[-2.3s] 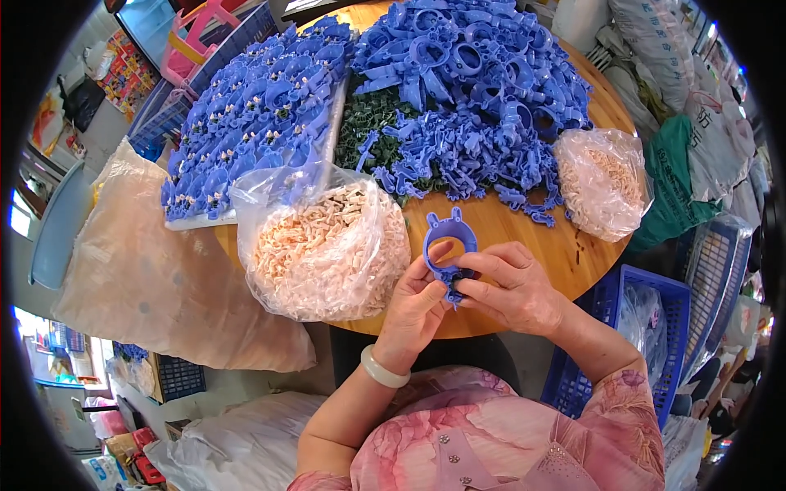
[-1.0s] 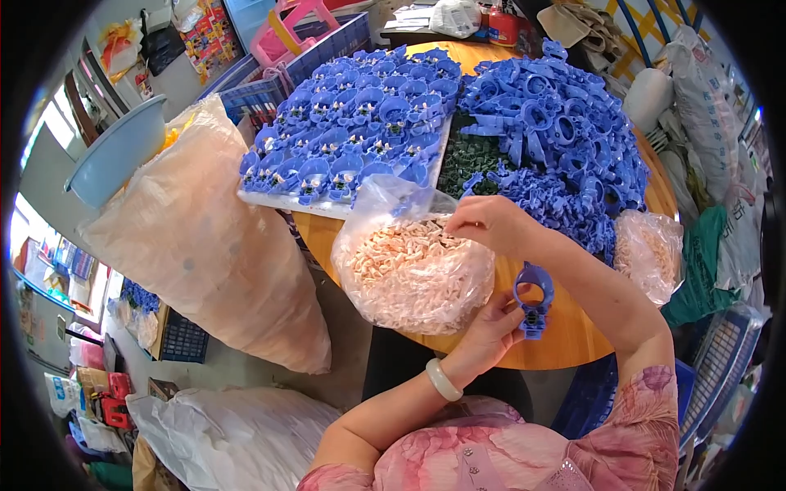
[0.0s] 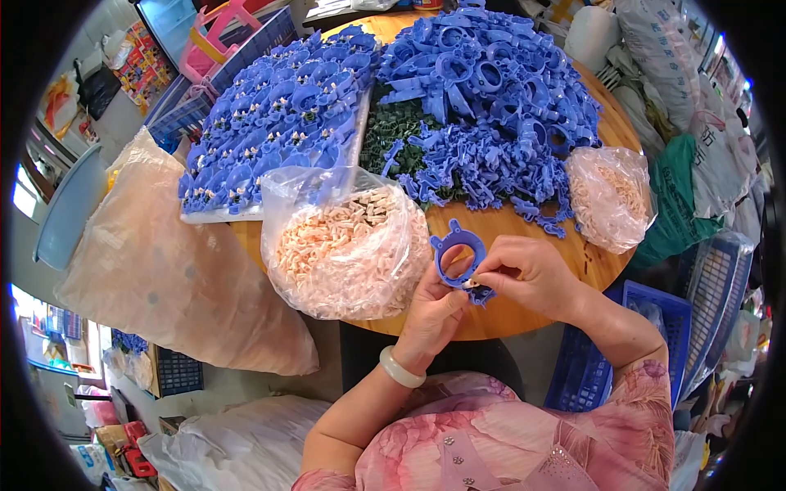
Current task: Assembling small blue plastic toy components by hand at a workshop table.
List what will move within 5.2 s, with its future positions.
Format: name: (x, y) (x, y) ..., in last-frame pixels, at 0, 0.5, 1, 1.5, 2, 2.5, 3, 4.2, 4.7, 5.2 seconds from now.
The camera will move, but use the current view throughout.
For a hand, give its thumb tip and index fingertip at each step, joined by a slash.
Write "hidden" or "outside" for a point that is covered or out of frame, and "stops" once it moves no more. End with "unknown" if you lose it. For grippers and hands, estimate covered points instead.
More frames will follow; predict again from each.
right hand: (482, 282)/(483, 277) (478, 288)/(487, 285) (479, 295)/(484, 288) (478, 295)/(486, 291) (492, 278)/(491, 270) (613, 193)/(614, 191) (623, 183)/(617, 181) (507, 270)/(507, 263) (504, 280)/(505, 270) (513, 278)/(508, 268)

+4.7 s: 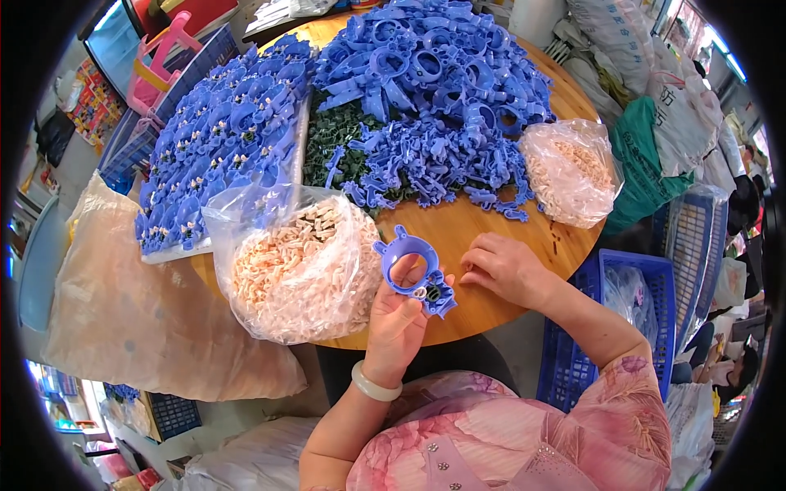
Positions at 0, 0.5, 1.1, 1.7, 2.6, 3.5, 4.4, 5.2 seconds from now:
blue ring-shaped toy housing: (415, 271) (416, 271) (422, 273) (426, 278) (430, 282) (431, 284) (449, 241) (447, 219)
small peach plastic piece: (420, 292) (421, 293) (429, 294) (437, 298) (445, 300) (444, 301) hidden hidden
small peach plastic piece: hidden hidden (463, 276) (446, 279) (443, 278) (447, 282) hidden hidden
left hand: (418, 300)/(414, 253) (417, 301)/(413, 254) (429, 304)/(417, 252) (440, 309)/(416, 259) (445, 312)/(416, 258) (447, 314)/(419, 259) (437, 265)/(438, 252) (473, 266)/(464, 266)
right hand: (469, 274)/(469, 265) (479, 271)/(472, 262) (469, 280)/(460, 269) (455, 283)/(454, 273) (455, 291)/(452, 277) (460, 287)/(458, 282) (434, 217)/(432, 221) (454, 208)/(434, 200)

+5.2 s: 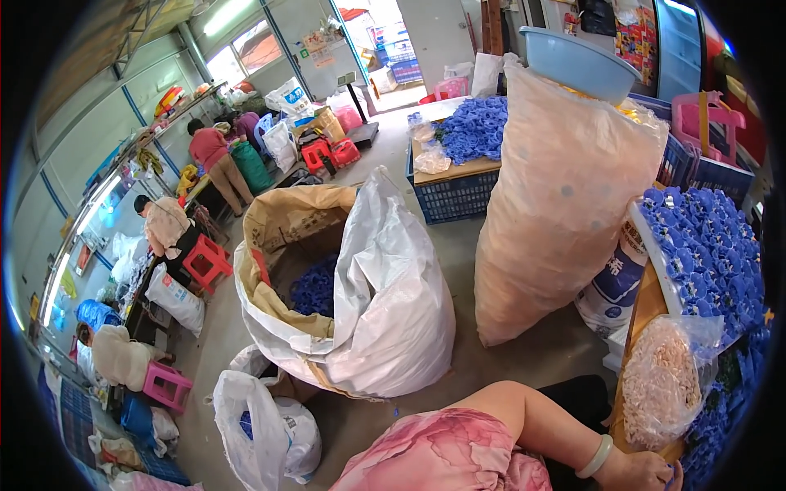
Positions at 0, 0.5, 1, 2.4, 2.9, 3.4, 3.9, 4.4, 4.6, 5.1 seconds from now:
blue ring-shaped toy housing: (673, 477) (660, 485) outside (646, 487) (646, 487) (649, 486) (652, 488) outside stops
small blue toy limb: hidden hidden hidden outside outside (660, 480) (659, 482) (656, 480) stops
left hand: outside outside (650, 485)/(668, 481) (656, 461)/(660, 465) (656, 461)/(660, 465) (653, 466)/(659, 468) unknown
right hand: (674, 480)/(678, 464) (661, 483)/(673, 457) (652, 487)/(639, 487) outside unknown

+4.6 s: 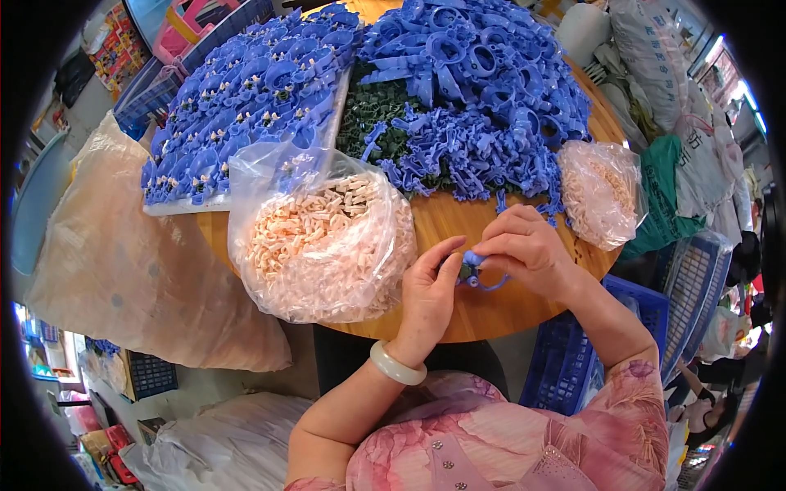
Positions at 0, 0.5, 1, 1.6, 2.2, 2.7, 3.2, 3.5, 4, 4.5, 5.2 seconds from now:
blue ring-shaped toy housing: (483, 271) (479, 261) (477, 256) stops
small blue toy limb: hidden (518, 218) (513, 236) (499, 260) (482, 285) (475, 277) (476, 273) (475, 275) (476, 271) (483, 275) (484, 275)
left hand: (458, 255)/(464, 239) (450, 252)/(457, 237) (441, 248)/(451, 234) unknown
right hand: (487, 267)/(483, 254) (525, 216)/(523, 205) (512, 250)/(511, 236) (517, 254)/(514, 242) (496, 294)/(489, 283) (492, 289)/(485, 277) (488, 283)/(488, 267) (490, 282)/(489, 271) (490, 281)/(489, 270) (492, 285)/(493, 265) (499, 277)/(502, 266)

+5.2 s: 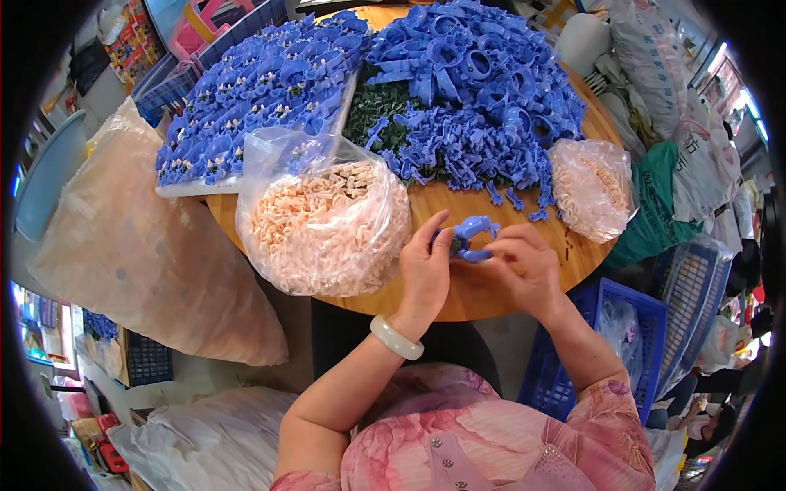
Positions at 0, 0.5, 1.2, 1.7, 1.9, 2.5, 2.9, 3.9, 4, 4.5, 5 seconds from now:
blue ring-shaped toy housing: (469, 236) (484, 231) (467, 177) (165, 76) (159, 100) (173, 129) (175, 129) hidden hidden hidden hidden
blue ring-shaped toy housing: hidden hidden hidden hidden hidden hidden hidden hidden hidden (493, 183) (457, 246)
left hand: (448, 231)/(447, 215) (469, 234)/(474, 203) (438, 213)/(443, 157) (168, 90)/(151, 74) (156, 114)/(142, 104) (175, 138)/(157, 129) (175, 142)/(160, 132) (437, 95)/(448, 88) (436, 92)/(440, 90) (485, 159)/(469, 180) (436, 240)/(451, 223)
right hand: (489, 258)/(492, 247) (503, 246)/(508, 214) (519, 229)/(519, 202) (507, 235)/(500, 223) (504, 234)/(500, 227) (504, 231)/(500, 228) (503, 229)/(499, 227) (493, 243)/(487, 234) (491, 244)/(486, 237) (508, 238)/(505, 199) (472, 278)/(469, 252)

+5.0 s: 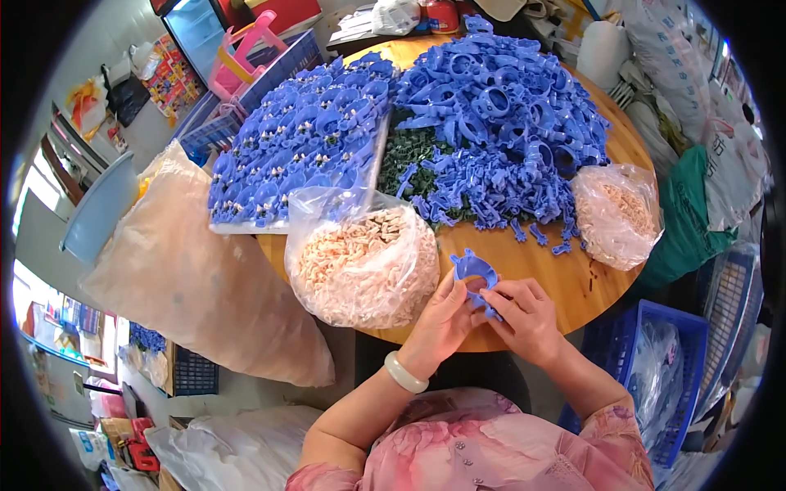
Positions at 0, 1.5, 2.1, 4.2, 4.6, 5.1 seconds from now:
blue ring-shaped toy housing: (476, 282) (448, 290) (464, 276) (459, 285) (466, 290) (459, 289)
small dark green plastic piece: hidden (494, 257) (489, 291) (466, 307) stops
left hand: (457, 278)/(473, 260) (432, 297)/(449, 275) (455, 291)/(460, 262) (445, 299)/(456, 266) (457, 306)/(464, 268) (448, 305)/(465, 273)
right hand: (493, 311)/(486, 289) (497, 267)/(494, 255) (492, 303)/(496, 292) (501, 229)/(492, 217) (484, 226)/(477, 217) (382, 248)/(374, 247)

